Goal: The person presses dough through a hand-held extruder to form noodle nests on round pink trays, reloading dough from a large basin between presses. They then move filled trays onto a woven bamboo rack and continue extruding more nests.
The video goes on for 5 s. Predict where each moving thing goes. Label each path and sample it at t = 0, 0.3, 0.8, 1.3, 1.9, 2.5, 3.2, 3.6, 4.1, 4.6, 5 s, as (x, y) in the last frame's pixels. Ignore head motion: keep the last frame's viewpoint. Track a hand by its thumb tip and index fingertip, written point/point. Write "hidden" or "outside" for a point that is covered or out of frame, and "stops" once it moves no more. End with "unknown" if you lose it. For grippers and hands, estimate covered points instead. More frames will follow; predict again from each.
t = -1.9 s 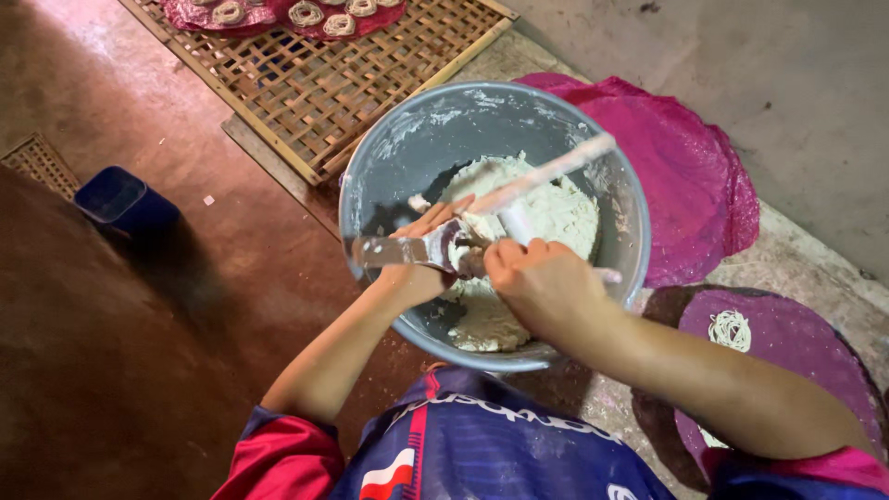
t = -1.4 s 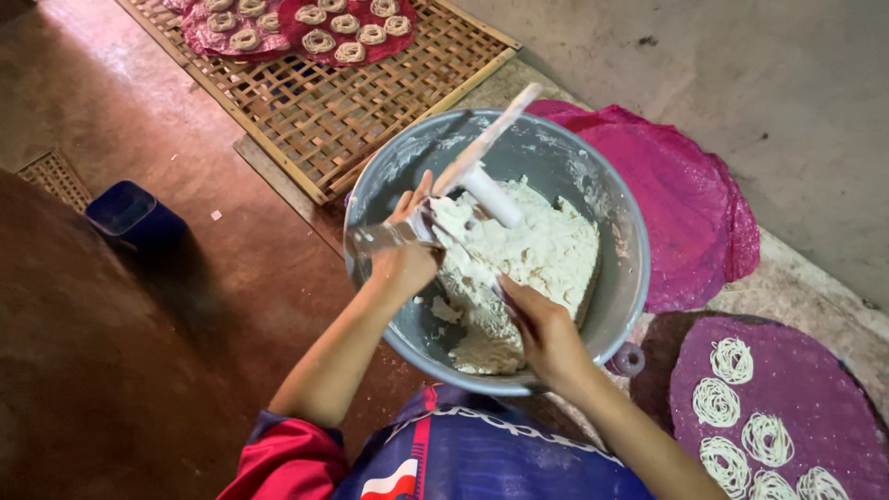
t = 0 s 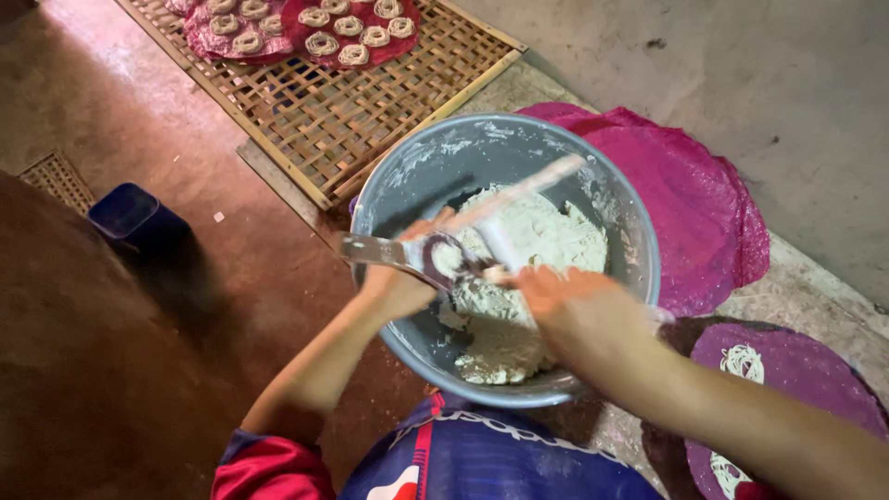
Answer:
wooden hand-held dough extruder: (444, 258) (427, 237) (498, 317) (587, 351) outside outside outside outside (780, 452) (772, 434) (743, 437)
thin wooden spatula: (507, 278) (529, 338) stops
round purple mesh sheet: (788, 410) (788, 410) (788, 410) (788, 410) (716, 418) (686, 446) (765, 494) (766, 499) (766, 499) (766, 499) (734, 496)
left hand: (452, 271)/(451, 219) (443, 269)/(447, 240) (510, 360)/(501, 319) (599, 390)/(619, 352) (731, 317)/(721, 294) (624, 369)/(614, 358) (744, 392)/(743, 356) (755, 348)/(790, 361) (713, 303)/(736, 325) (713, 295)/(745, 314) (664, 354)/(672, 384)
right hand: (549, 305)/(527, 277) (535, 283)/(532, 222) (588, 339)/(597, 287) (661, 478)/(605, 404) outside outside outside outside outside (812, 491)/outside (789, 493)/(753, 491)

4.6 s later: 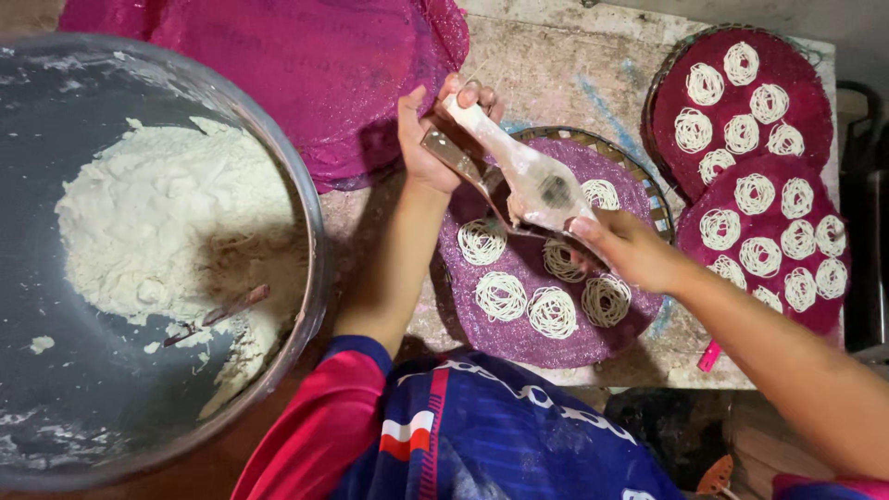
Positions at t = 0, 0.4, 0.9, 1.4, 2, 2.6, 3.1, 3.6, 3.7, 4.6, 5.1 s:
wooden hand-held dough extruder: (535, 194) (524, 208) (555, 220) (571, 195) (592, 179) (594, 164) (608, 180) (607, 138) (604, 131) (627, 115) (540, 147)
left hand: (419, 91)/(453, 92) (447, 168)/(473, 188) (433, 160)/(475, 144) (469, 92)/(502, 108) (491, 91)/(520, 98) (509, 134)/(519, 148) (504, 46)/(546, 67) (498, 32)/(522, 65) (496, 22)/(522, 55) (552, 95)/(552, 83) (420, 45)/(451, 80)
right hand: (581, 221)/(575, 249) (567, 235)/(554, 245) (604, 257)/(571, 276) (616, 218)/(605, 258) (632, 206)/(627, 240) (627, 195)/(613, 209) (655, 198)/(629, 244) (642, 162)/(638, 196) (641, 156)/(634, 183) (650, 149)/(639, 166) (581, 163)/(581, 198)

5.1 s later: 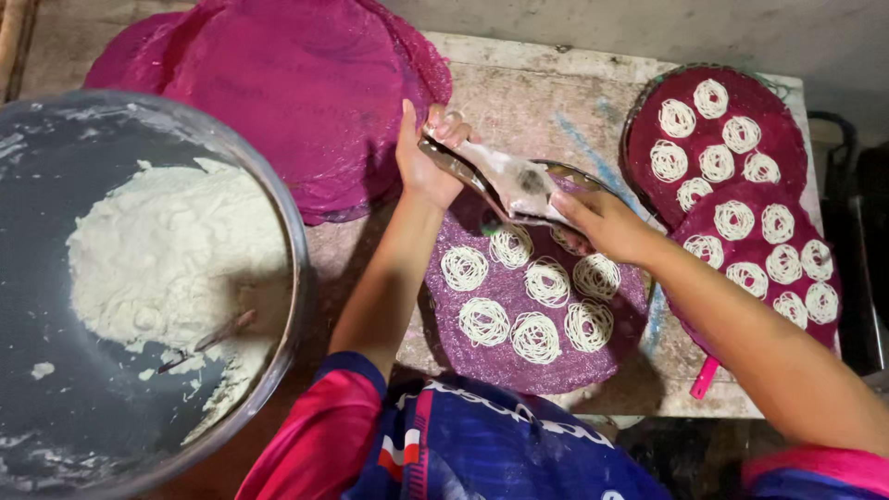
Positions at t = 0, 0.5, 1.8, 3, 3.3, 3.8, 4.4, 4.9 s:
wooden hand-held dough extruder: (517, 185) (501, 168) (627, 218) (713, 288) (471, 426) outside (20, 368) (18, 383)
thin wooden spatula: (210, 340) (210, 340) (210, 340) (210, 340) (210, 340) (210, 340) (193, 340) (104, 357)
round pink mesh sheet: (294, 100) (294, 100) (295, 74) (537, 266) (514, 244) stops
left hand: (403, 96)/(430, 126) (391, 97)/(413, 123) (347, 121)/(343, 126) (563, 374)/(568, 314) (470, 458)/(497, 388) (93, 425)/(114, 382) (72, 366)/(56, 359) (71, 370)/(29, 346)
right hand: (557, 199)/(561, 231) (534, 183)/(550, 198) (647, 281)/(614, 284) (701, 356)/(677, 340) (540, 450)/(544, 376) (300, 364)/(298, 328) (274, 310)/(269, 302) (186, 339)/(192, 341)

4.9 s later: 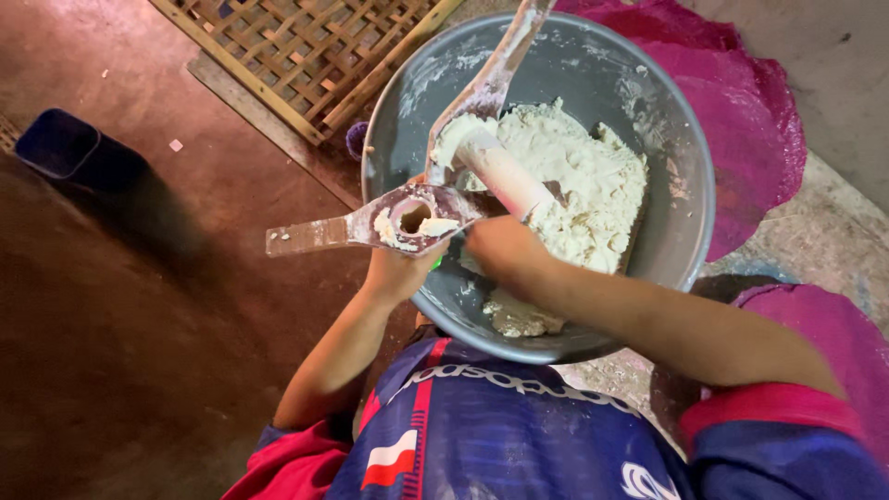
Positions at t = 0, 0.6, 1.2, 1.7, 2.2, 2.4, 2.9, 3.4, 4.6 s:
wooden hand-held dough extruder: (414, 215) (417, 219) (421, 221) (419, 227) (414, 227) (412, 229) (389, 268) (337, 116) (377, 228)
thin wooden spatula: (479, 239) (487, 226) (579, 193) stops
large grey basin of dough: (538, 187) (538, 187) (538, 187) (538, 187) (538, 187) (538, 187) (522, 187) (512, 177) (512, 177)
left hand: (449, 231)/(442, 195) (457, 229)/(453, 212) (459, 231)/(448, 201) (461, 239)/(446, 201) (460, 236)/(445, 195) (452, 239)/(431, 188) (435, 256)/(407, 217) (376, 124)/(360, 108) (410, 222)/(404, 203)
right hand: (477, 253)/(472, 256) (501, 271)/(502, 271) (405, 241)/(399, 225) (500, 291)/(498, 292) (497, 280)/(487, 288) (547, 265)/(533, 255) (612, 362)/(587, 325) (485, 281)/(484, 262) (443, 227)/(436, 186)

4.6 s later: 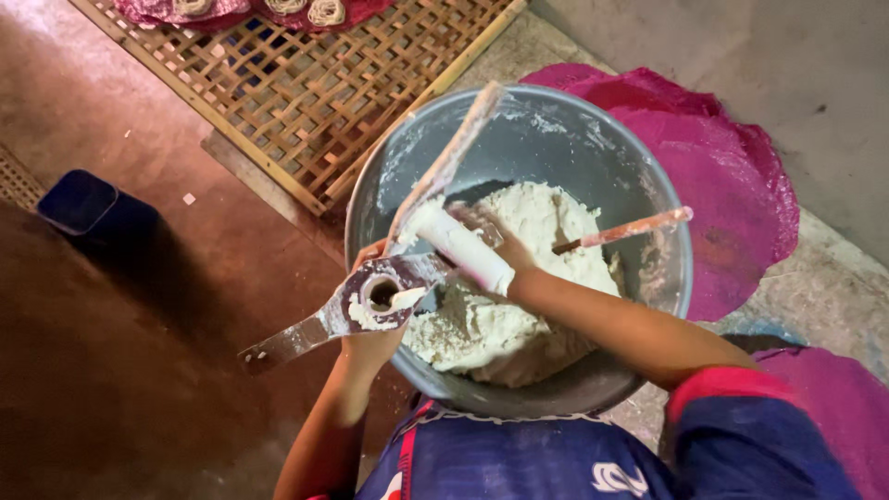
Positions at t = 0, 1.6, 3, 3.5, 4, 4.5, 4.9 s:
wooden hand-held dough extruder: (385, 292) (386, 267) (442, 274) (418, 229) (443, 216) (481, 258) (454, 250)
thin wooden spatula: (622, 231) (617, 218) (571, 308) (533, 249) (531, 269) (541, 294) (574, 316)
left hand: (417, 284)/(410, 267) (420, 264)/(408, 242) (454, 287)/(459, 236) (450, 245)/(444, 200) (461, 222)/(412, 136) (478, 271)/(482, 211) (473, 270)/(484, 209)
right hand: (449, 279)/(441, 239) (557, 231)/(575, 199) (623, 323)/(602, 296) (627, 297)/(606, 260) (545, 294)/(540, 256) (547, 293)/(530, 276) (664, 358)/(621, 320)

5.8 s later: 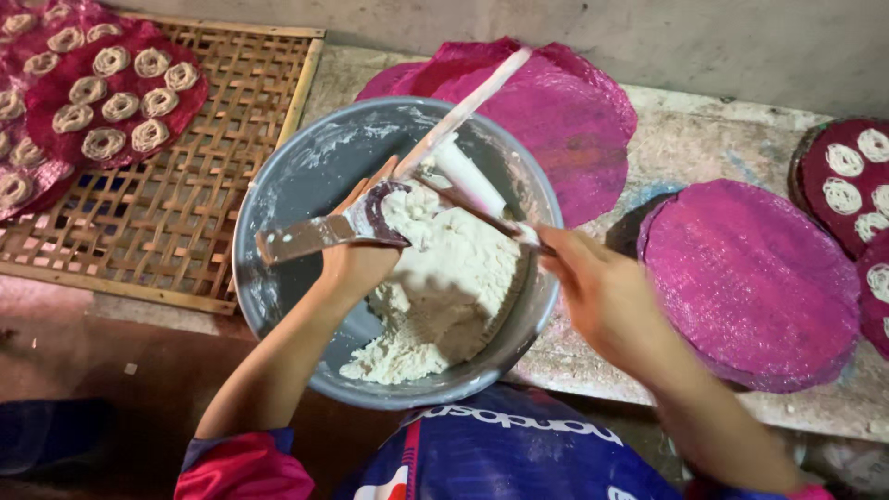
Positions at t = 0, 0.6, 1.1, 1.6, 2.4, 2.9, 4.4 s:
wooden hand-held dough extruder: (389, 215) (401, 190) (578, 254) (791, 341) (778, 310) (759, 287) (754, 251)
thin wooden spatula: (493, 219) (468, 248) (452, 292) (435, 336) stops
left hand: (409, 215)/(402, 160) (407, 186)/(363, 112) (527, 295)/(540, 267) (756, 354)/(753, 316) (665, 197)/(711, 200) (655, 196)/(664, 207) (648, 153)/(688, 169)
right hand: (549, 263)/(542, 228) (476, 270)/(467, 236) (750, 236)/(708, 139) (881, 390)/outside (833, 339)/(799, 388) (809, 314)/(802, 368) (796, 278)/(773, 322)

